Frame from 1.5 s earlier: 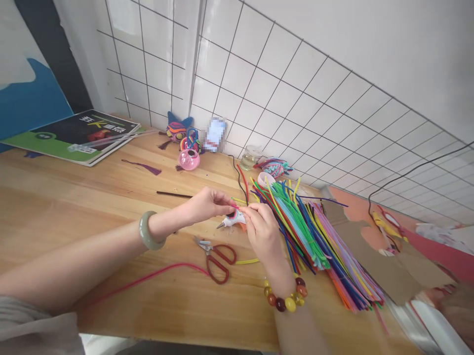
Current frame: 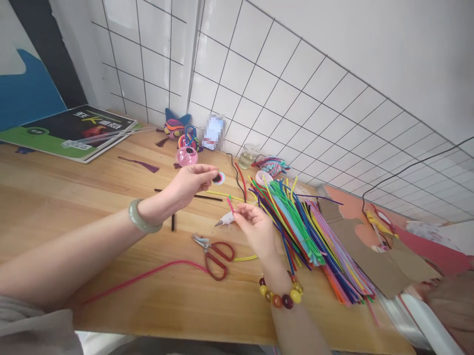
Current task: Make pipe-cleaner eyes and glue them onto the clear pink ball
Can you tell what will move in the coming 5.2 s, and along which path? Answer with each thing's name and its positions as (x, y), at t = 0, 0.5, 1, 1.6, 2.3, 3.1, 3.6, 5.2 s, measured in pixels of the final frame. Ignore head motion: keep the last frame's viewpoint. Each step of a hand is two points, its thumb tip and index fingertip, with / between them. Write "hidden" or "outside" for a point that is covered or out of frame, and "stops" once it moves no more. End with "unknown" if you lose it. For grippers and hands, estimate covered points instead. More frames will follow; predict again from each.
googly eye with pipe-cleaner rim: (219, 178) (221, 179) (222, 188) (219, 183) (218, 188) (220, 196) (225, 202) (227, 201)
short pink pipe-cleaner piece: (231, 205) (231, 204) (234, 194) (233, 189) stops
long pink pipe cleaner: (148, 273) (148, 273) (148, 273) (136, 295) (241, 193) (248, 193) (247, 204) (259, 206)
left hand: (220, 174)/(220, 174) (220, 174)/(220, 178) (224, 181)/(222, 177) (221, 178)/(218, 175) (223, 187)/(220, 180) (227, 189)/(226, 189) (229, 195)/(227, 198) (233, 201)/(229, 206)
right hand: (235, 215)/(235, 209) (239, 214)/(233, 211) (249, 206)/(245, 197) (177, 269)/(180, 270) (265, 204)/(257, 200) (271, 202)/(264, 199) (252, 209)/(246, 201) (263, 200)/(255, 211)

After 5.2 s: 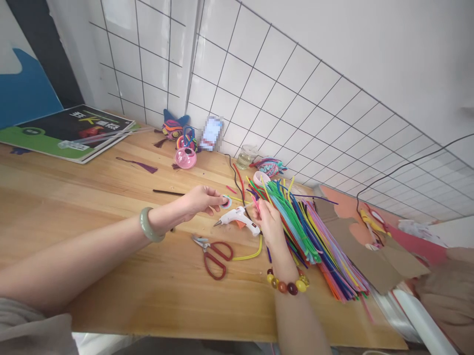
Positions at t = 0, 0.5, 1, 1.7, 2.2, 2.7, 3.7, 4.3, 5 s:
long pink pipe cleaner: (257, 205) (267, 205) hidden hidden hidden hidden hidden hidden hidden
bunch of green and multicolored pipe cleaners: (293, 221) (293, 221) (293, 221) (294, 222) (293, 220) (290, 217) (274, 221) (272, 218) (271, 216)
right hand: (261, 200)/(253, 211) (271, 210)/(265, 205) (281, 209)/(277, 207) (282, 214)/(280, 211) (281, 210)/(278, 210) (287, 216)/(294, 214) (273, 217)/(280, 212) (281, 212)/(283, 201) (275, 212)/(274, 210)

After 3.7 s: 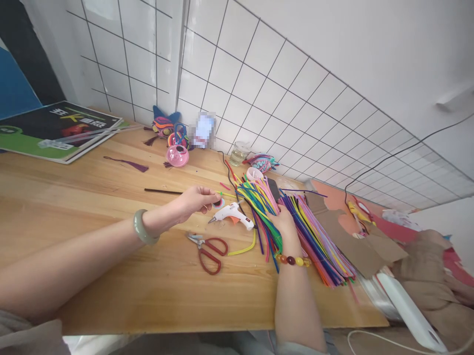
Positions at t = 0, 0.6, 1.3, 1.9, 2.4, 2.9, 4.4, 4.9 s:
long pink pipe cleaner: hidden hidden hidden hidden (270, 196) (270, 198) (278, 203) (299, 188)
right hand: (267, 212)/(273, 207) (274, 207)/(276, 196) (269, 207)/(267, 205) (267, 208)/(267, 210) (270, 208)/(270, 204) (268, 208)/(268, 208) (272, 202)/(272, 204) (294, 196)/(294, 196)

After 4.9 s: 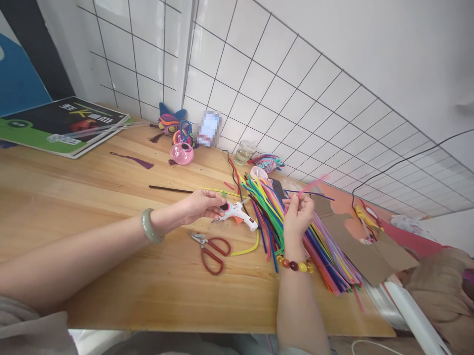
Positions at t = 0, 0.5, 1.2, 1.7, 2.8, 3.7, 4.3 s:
long pink pipe cleaner: (305, 190) (253, 197) (253, 197) (250, 198) (239, 234) (241, 241) (237, 243)
right hand: (300, 198)/(300, 198) (265, 204)/(255, 198) (266, 205)/(255, 198) (259, 205)/(252, 198) (235, 205)/(232, 221) (236, 208)/(235, 223) (233, 208)/(231, 221)

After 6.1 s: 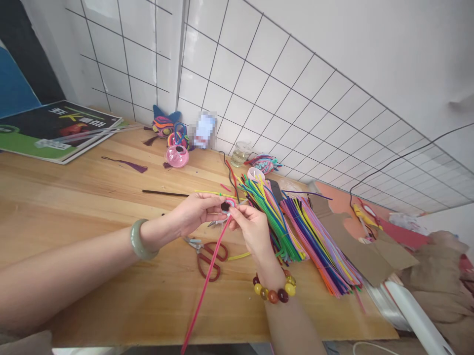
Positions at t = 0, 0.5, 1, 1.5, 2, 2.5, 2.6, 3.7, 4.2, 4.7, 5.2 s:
long pink pipe cleaner: (210, 268) (206, 271) (205, 270) (203, 269) (206, 268) (204, 267) (205, 268) (191, 264) (190, 263) stops

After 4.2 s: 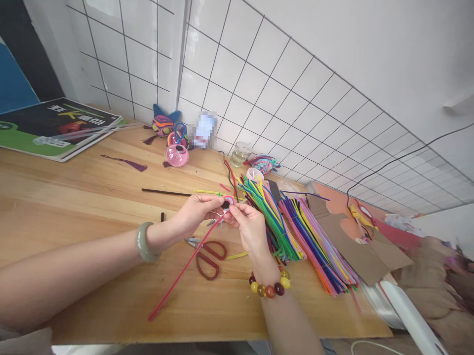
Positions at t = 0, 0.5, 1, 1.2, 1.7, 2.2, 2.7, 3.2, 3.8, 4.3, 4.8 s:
long pink pipe cleaner: (189, 261) (189, 261) (187, 261) (186, 259) (184, 257) (187, 260) (186, 263) (210, 276) stops
left hand: (225, 200)/(230, 203) (225, 201)/(230, 204) (223, 201)/(229, 206) (223, 201)/(229, 205) (227, 199)/(232, 204) (228, 198)/(233, 203) (228, 197)/(229, 203) (233, 208)/(234, 213) (230, 210)/(232, 209) stops

